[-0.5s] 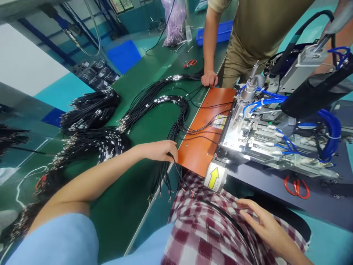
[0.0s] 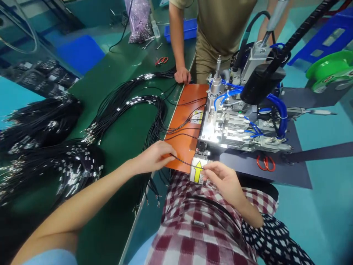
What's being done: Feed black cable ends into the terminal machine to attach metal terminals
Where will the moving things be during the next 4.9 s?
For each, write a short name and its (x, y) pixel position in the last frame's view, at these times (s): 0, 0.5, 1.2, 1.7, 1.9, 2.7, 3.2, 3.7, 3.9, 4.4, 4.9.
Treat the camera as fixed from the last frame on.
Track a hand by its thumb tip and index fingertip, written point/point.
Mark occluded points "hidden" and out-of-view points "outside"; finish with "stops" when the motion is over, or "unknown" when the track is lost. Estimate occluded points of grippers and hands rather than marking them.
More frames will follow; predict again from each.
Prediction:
single black cable: (175, 157) (172, 151) (173, 150) (173, 150) (173, 150) (172, 150) (172, 151) (172, 151) (172, 151) (174, 150) (171, 152)
left hand: (177, 159)/(178, 159) (205, 170)/(204, 176) (209, 161)/(213, 157) (208, 162)/(211, 158) (208, 161)/(210, 158) (207, 159)/(204, 162) (207, 161)/(205, 165) (208, 160)/(204, 165) (208, 161)/(205, 164) (208, 161)/(207, 162) (208, 160)/(206, 159)
right hand: (205, 169)/(203, 168) (213, 171)/(213, 172) (213, 162)/(212, 167) (210, 163)/(212, 166) (208, 163)/(210, 166) (203, 165)/(205, 167) (208, 162)/(208, 164) (208, 161)/(209, 165) (208, 161)/(209, 166) (209, 161)/(210, 166) (210, 158)/(211, 163)

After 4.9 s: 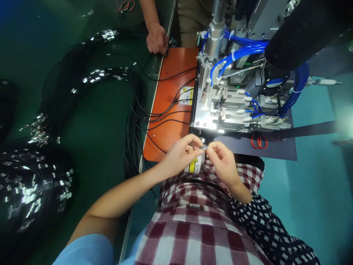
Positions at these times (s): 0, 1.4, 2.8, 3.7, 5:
left hand: (204, 151)/(201, 150) (194, 143)/(200, 141) (194, 144)/(200, 141) stops
right hand: (207, 148)/(207, 153) (206, 140)/(207, 143) (210, 138)/(209, 140) (207, 143)/(207, 146) (208, 139)/(207, 145)

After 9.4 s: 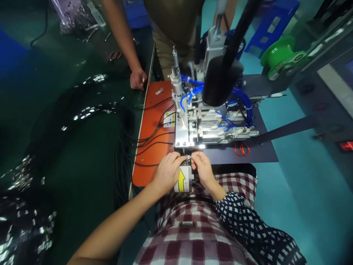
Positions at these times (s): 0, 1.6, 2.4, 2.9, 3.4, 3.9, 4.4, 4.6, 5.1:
bundle of black cables: (28, 232) (28, 232) (28, 232) outside outside (91, 209) (89, 218) (90, 216) (88, 211)
left hand: (178, 163)/(186, 158) (136, 192)/(136, 195) (76, 197)/(71, 197) outside outside/(7, 259) (46, 206)/(51, 191) (42, 203)/(58, 196) (49, 209)/(60, 209) (37, 216)/(44, 219)
right hand: (193, 152)/(193, 158) (216, 160)/(218, 166) unknown

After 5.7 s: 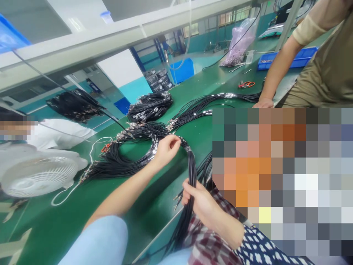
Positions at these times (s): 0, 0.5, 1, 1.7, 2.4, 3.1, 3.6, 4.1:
bundle of black cables: (192, 169) (193, 170) (192, 170) (194, 170) (185, 167) (183, 170) (188, 172) (178, 170)
clear tape strip: (186, 147) (188, 143) (185, 142) (181, 141) outside hidden hidden hidden
left hand: (185, 144)/(186, 145) (191, 147)/(190, 149) (184, 155)/(183, 158) (181, 141)/(182, 141) outside unknown
right hand: (183, 180)/(186, 185) (184, 182)/(188, 186) (183, 180)/(187, 186) (183, 181)/(187, 186) (180, 186)/(186, 186) (178, 188)/(185, 189) (182, 178)/(187, 187) (179, 175)/(178, 181)

